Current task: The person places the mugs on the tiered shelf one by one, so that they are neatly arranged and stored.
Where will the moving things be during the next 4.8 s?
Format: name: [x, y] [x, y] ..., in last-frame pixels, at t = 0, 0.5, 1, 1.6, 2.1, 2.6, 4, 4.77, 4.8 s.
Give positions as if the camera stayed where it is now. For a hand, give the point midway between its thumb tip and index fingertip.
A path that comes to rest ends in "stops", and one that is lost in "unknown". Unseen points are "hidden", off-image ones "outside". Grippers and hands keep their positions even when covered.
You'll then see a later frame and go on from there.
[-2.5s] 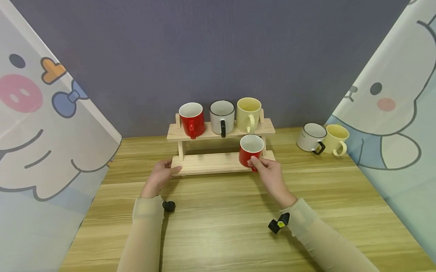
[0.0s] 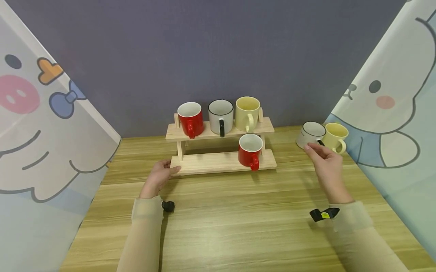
white mug with black rim and handle: [311, 135] [311, 135] [311, 135] [311, 135] [310, 136] [311, 136] [308, 139] [303, 142] [303, 142]
right hand: [310, 146] [323, 143] [331, 143] [327, 142] [322, 142] [320, 142] [316, 144] [314, 151] [314, 151]

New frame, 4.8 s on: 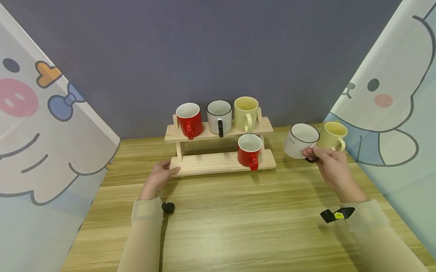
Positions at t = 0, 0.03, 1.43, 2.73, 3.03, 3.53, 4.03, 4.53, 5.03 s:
white mug with black rim and handle: [301, 141] [300, 141] [269, 167] [222, 157] [222, 154] stops
right hand: [313, 150] [313, 150] [289, 180] [220, 169] [217, 169] [216, 167] [216, 167] [219, 167] [225, 169]

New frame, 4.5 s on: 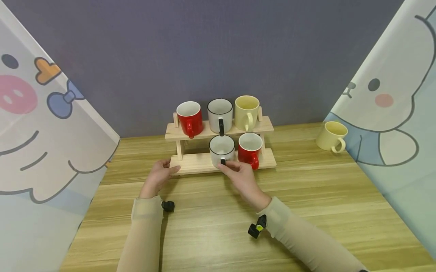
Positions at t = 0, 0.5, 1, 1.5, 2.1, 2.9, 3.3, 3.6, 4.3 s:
right hand: [219, 166] [226, 168] [241, 164] [263, 155] [300, 140] [343, 132] [356, 134] [351, 141] [340, 142]

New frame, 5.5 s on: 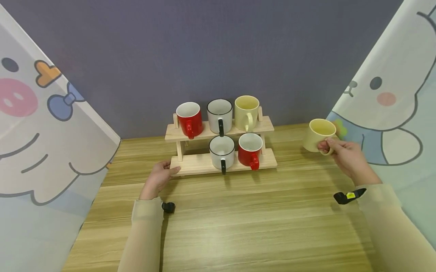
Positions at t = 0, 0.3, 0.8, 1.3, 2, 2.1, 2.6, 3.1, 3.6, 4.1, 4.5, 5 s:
pale yellow mug: [320, 136] [313, 139] [303, 150] [292, 161] [269, 174] [266, 176] [248, 180] [229, 183] [198, 184] [193, 163] [193, 155] [193, 153]
right hand: [328, 143] [323, 148] [317, 162] [312, 175] [290, 188] [286, 189] [268, 194] [244, 197] [204, 201] [188, 180] [185, 169] [180, 168]

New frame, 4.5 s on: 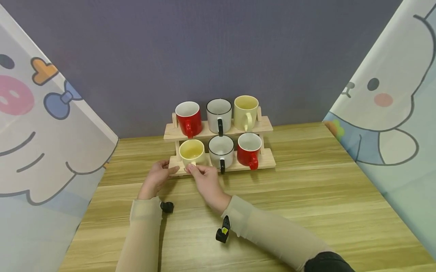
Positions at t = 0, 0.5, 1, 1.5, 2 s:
right hand: [184, 169] [180, 167] [181, 167] [188, 175] [206, 180]

